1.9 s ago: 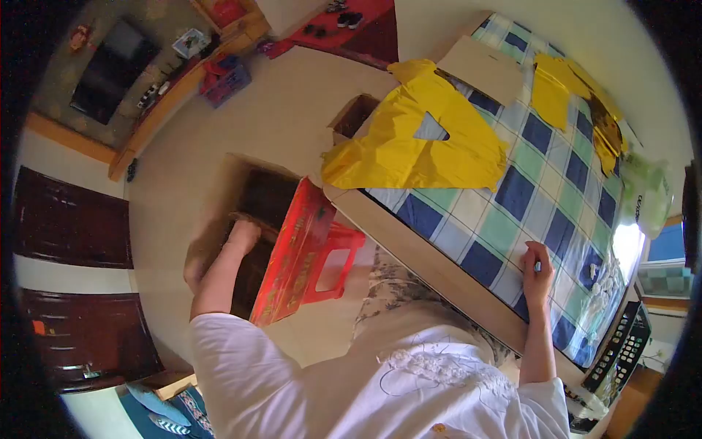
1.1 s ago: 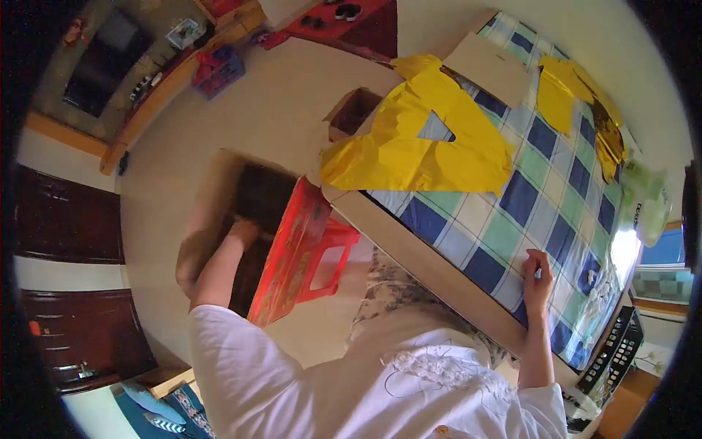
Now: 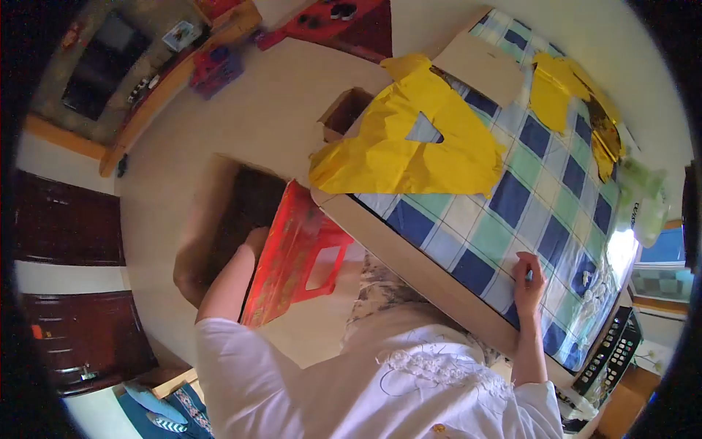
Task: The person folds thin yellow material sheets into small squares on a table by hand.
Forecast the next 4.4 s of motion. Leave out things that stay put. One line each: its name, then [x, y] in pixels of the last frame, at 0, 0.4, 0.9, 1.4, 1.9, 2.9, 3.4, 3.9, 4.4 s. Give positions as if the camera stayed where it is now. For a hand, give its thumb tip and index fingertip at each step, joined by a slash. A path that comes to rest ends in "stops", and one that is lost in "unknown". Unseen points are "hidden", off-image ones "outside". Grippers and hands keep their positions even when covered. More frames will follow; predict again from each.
gold foil letter A balloon: [403, 151] [403, 151] [407, 153] [398, 147] [287, 107] outside [547, 221] [542, 218] [547, 212]
left hand: [277, 237]/[275, 240] [381, 184]/[383, 179] [476, 195]/[483, 183] [461, 138]/[461, 139] [227, 77]/[221, 81] [551, 35]/[541, 25] [526, 290]/[535, 272] [535, 265]/[551, 242] [536, 269]/[551, 245]
right hand: [520, 263]/[519, 256] [517, 215]/[516, 206] [512, 190]/[516, 166] [498, 174]/[498, 150] [487, 180]/[484, 164] [500, 202]/[497, 184] [571, 265]/[580, 253] [592, 221]/[604, 217] [605, 203]/[610, 194]

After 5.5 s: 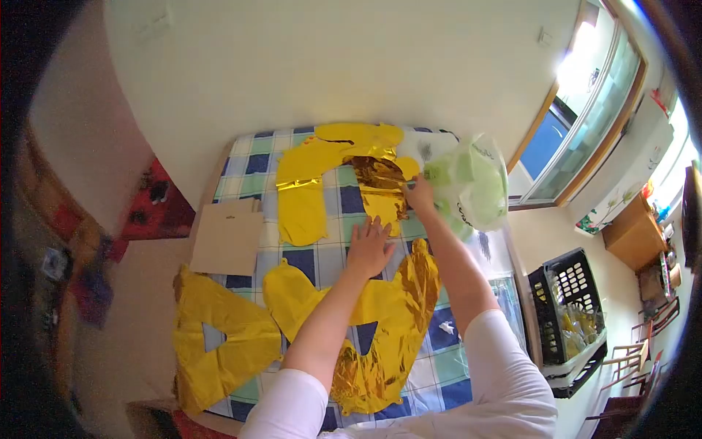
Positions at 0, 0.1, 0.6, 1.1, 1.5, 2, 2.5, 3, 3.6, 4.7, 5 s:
gold foil balloon sheet: [383, 183] [380, 183] [388, 156] [411, 133] [388, 285] [372, 340] [366, 329] [362, 324] stops
left hand: [392, 245]/[386, 224] [392, 245]/[386, 224] [393, 245]/[386, 225] [389, 248]/[385, 226] [330, 354]/[322, 332] [328, 358]/[323, 336] [339, 362]/[338, 342] [342, 362]/[339, 340] [323, 354]/[322, 343] [303, 235]/[302, 233] [301, 225]/[301, 222]
right hand: [403, 186]/[409, 180] [400, 183]/[407, 180] [400, 184]/[403, 176] [487, 146]/[480, 133] [408, 355]/[394, 338] [366, 347]/[365, 324] [366, 300]/[366, 275] [403, 223]/[401, 205] [355, 302]/[353, 280] [319, 246]/[311, 230] [309, 230]/[312, 228]

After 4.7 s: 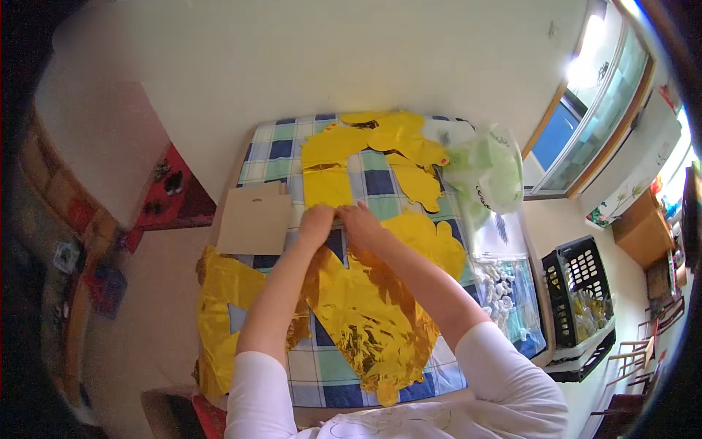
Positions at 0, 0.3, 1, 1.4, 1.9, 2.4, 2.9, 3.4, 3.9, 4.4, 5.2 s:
long gold foil balloon sheet: [326, 167] [326, 167] [326, 165] [325, 165] [331, 126] [347, 111] [381, 151] [396, 299] stops
left hand: [330, 216]/[328, 214] [329, 206]/[328, 203] [323, 219]/[322, 217] [324, 215]/[322, 209] [324, 216]/[326, 211] [325, 217]/[327, 211] [326, 218]/[327, 211] [364, 289]/[358, 266] [388, 304]/[387, 279] [402, 346]/[405, 321] [393, 341]/[391, 318]
right hand: [345, 226]/[337, 212] [336, 211]/[338, 210] [336, 200]/[342, 203] [337, 202]/[341, 201] [353, 102]/[355, 101] [385, 55]/[386, 51] [454, 162]/[450, 144] [410, 390]/[411, 374] [425, 314]/[427, 294] [424, 317]/[424, 300] [424, 316]/[424, 301]

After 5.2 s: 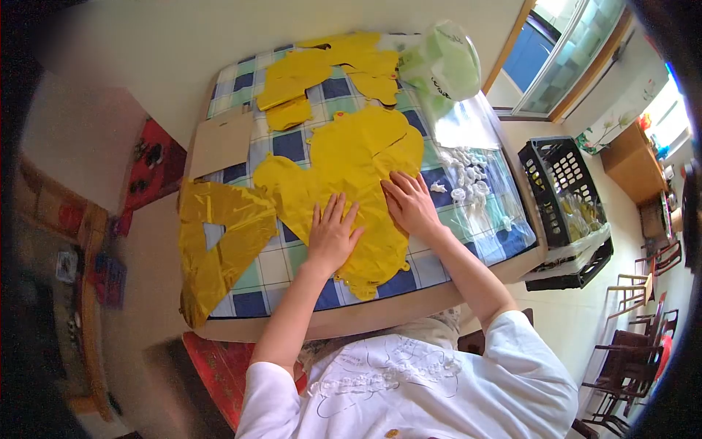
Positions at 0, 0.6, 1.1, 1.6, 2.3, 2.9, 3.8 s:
left hand: [362, 229]/[356, 203] [372, 238]/[373, 211] [375, 238]/[373, 211] [364, 231]/[363, 209] [336, 215]/[328, 189] [370, 209]/[362, 184] [323, 204]/[314, 184]

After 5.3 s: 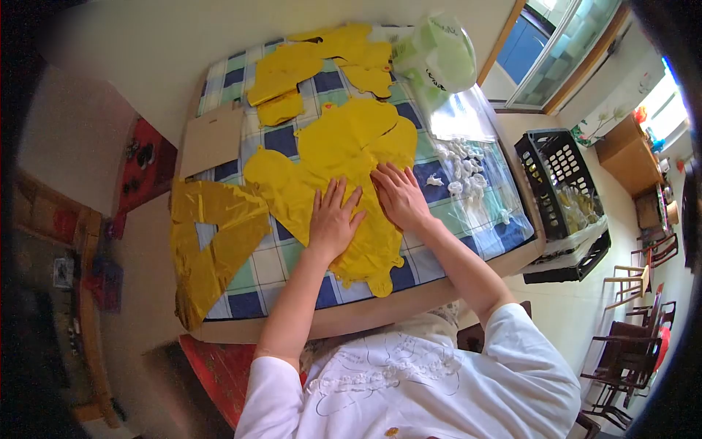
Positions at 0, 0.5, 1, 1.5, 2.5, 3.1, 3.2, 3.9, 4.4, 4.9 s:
left hand: [362, 213]/[358, 187] [372, 219]/[365, 189] [376, 223]/[369, 193] stops
right hand: [381, 190]/[378, 172] [386, 181]/[385, 165] [386, 180]/[385, 165] [391, 164]/[397, 152] [394, 180]/[385, 159] [387, 190]/[380, 173] stops

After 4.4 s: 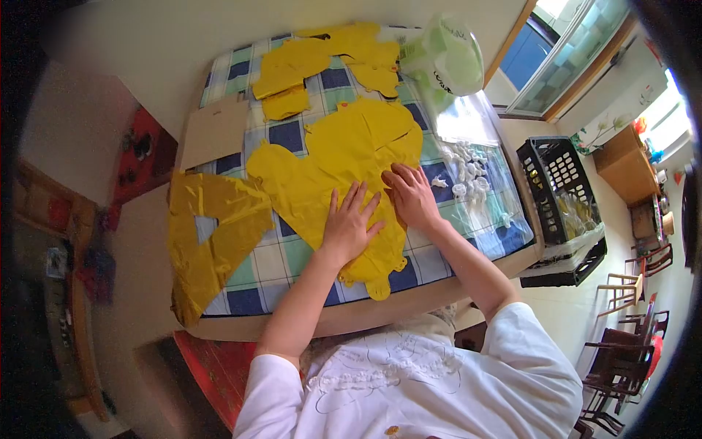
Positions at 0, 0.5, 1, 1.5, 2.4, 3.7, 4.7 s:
left hand: [382, 223]/[376, 195] [381, 225]/[374, 196] [382, 225]/[374, 195] [380, 224]/[366, 189] [374, 207]/[369, 182] [372, 214]/[367, 190] [373, 214]/[366, 190]
right hand: [393, 191]/[388, 174] [394, 191]/[388, 174] [399, 175]/[401, 151] [401, 173]/[399, 153] [382, 203]/[373, 181] [395, 109]/[403, 104] [366, 131]/[366, 125]

